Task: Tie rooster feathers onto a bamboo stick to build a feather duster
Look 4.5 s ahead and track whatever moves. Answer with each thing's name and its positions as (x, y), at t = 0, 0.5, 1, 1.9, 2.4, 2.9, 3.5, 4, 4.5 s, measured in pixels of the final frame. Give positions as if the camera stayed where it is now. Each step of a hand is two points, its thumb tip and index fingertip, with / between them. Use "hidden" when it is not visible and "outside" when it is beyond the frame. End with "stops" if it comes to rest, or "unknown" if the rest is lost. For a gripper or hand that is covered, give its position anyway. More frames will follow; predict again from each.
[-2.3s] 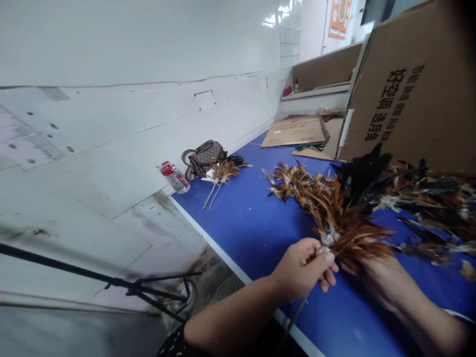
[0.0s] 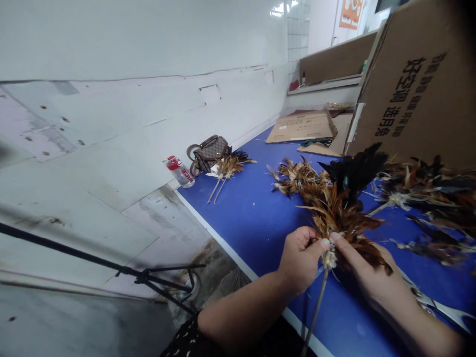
black and brown feather duster: (340, 218) (348, 216) (344, 215) (334, 213) (272, 184) (259, 168) (292, 113) (295, 141) (293, 139)
left hand: (337, 241)/(326, 244) (334, 248)/(325, 236) (330, 238)/(320, 245) (322, 239)/(311, 231) (260, 209)/(259, 201) (255, 191)/(252, 185) (298, 161)/(297, 167) (301, 180)/(301, 182) (302, 185)/(304, 191)
right hand: (332, 240)/(341, 256) (339, 236)/(347, 261) (341, 235)/(342, 254) (336, 237)/(335, 242) (311, 262)/(309, 243) (307, 267)/(301, 249) (310, 264)/(299, 260) (318, 271)/(306, 267) outside

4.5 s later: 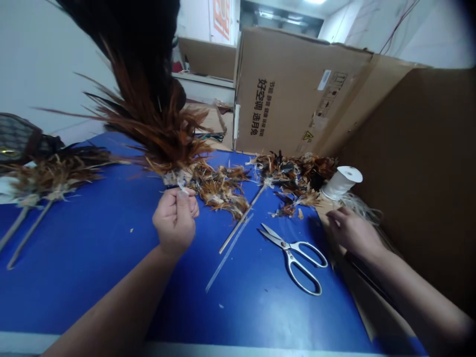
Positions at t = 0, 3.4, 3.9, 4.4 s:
black and brown feather duster: (160, 129) (167, 135) (88, 149) (89, 115)
white plastic string: (358, 206) (287, 288) (281, 238) (279, 224)
left hand: (187, 190)/(193, 195) (170, 208)/(171, 222) (115, 209)/(120, 219) (128, 188)/(142, 191)

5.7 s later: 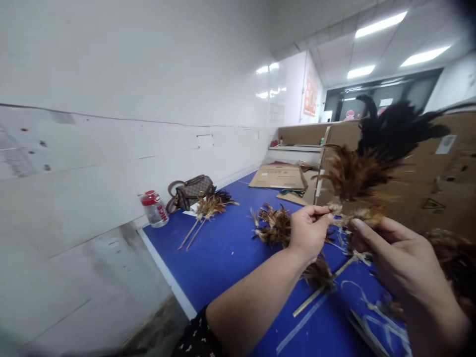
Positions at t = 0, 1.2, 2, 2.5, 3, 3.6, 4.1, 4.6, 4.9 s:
black and brown feather duster: (357, 174) (383, 199) (370, 192) (363, 189) (300, 159) (328, 169) (370, 193) stops
small brown feather tuft: (366, 215) (371, 224) hidden hidden hidden hidden hidden hidden hidden
small brown feather tuft: hidden hidden hidden hidden (312, 271) (344, 224) (363, 217) hidden hidden
left hand: (341, 214)/(331, 211) (339, 226)/(349, 225) (335, 220)/(338, 222) (340, 219)/(334, 221) (293, 192)/(291, 195) (320, 203)/(314, 209) (348, 227)/(339, 232) (348, 232)/(345, 231) (350, 236)/(349, 234)
right hand: (350, 225)/(353, 232) (344, 224)/(344, 219) (349, 219)/(353, 232) (337, 222)/(339, 222) (319, 270)/(324, 275) (335, 230)/(339, 237) (347, 225)/(352, 230) (351, 225)/(351, 225) (353, 226)/(353, 225)

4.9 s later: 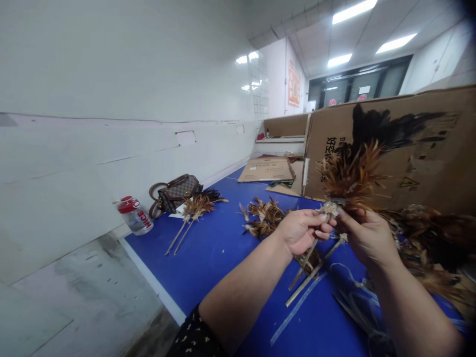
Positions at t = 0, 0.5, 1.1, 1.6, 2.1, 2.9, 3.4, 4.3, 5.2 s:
black and brown feather duster: (351, 174) (343, 172) (348, 179) (347, 180) (302, 153) (300, 153) (345, 179) (349, 181) (312, 160)
left hand: (334, 220)/(333, 219) (332, 209)/(322, 213) (336, 216)/(324, 218) (329, 209)/(319, 214) (297, 186)/(288, 193) (296, 187)/(289, 193) (330, 210)/(322, 215) (328, 210)/(322, 214) (301, 190)/(296, 197)
right hand: (336, 210)/(337, 209) (333, 205)/(328, 213) (331, 207)/(330, 214) (328, 204)/(325, 212) (305, 262)/(307, 264) (303, 247)/(310, 254) (329, 208)/(332, 212) (329, 207)/(333, 208) (287, 253)/(284, 257)

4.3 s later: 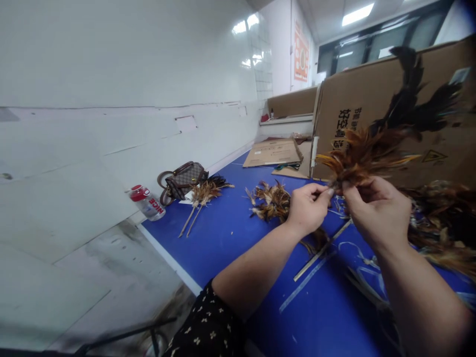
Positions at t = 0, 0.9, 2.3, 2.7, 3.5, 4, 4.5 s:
black and brown feather duster: (366, 156) (323, 135) (354, 169) (355, 169) (337, 155) (360, 163) (370, 167)
left hand: (340, 189)/(333, 194) (310, 169)/(305, 177) (332, 200)/(327, 202) (327, 202)/(330, 206) (327, 186)/(320, 194) (337, 200)/(332, 203) (338, 201)/(339, 206)
right hand: (342, 186)/(346, 187) (295, 234)/(292, 238) (344, 198)/(330, 199) (341, 198)/(329, 199) (348, 187)/(343, 181) (326, 191)/(339, 202) (335, 188)/(346, 206)

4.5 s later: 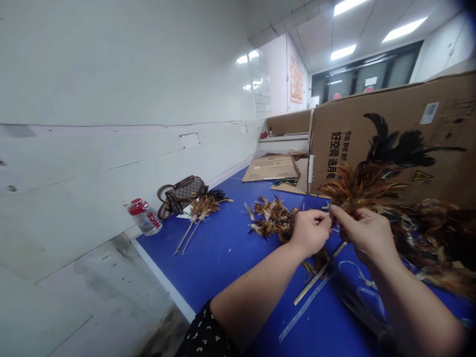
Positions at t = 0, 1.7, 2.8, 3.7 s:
black and brown feather duster: (361, 186) (293, 156) (327, 184) (335, 187)
left hand: (333, 218)/(336, 223) (292, 190)/(292, 199) (318, 212)/(312, 222) (320, 216)/(315, 225)
right hand: (330, 205)/(342, 223) (294, 259)/(294, 264) (321, 217)/(323, 219) (329, 215)/(321, 209)

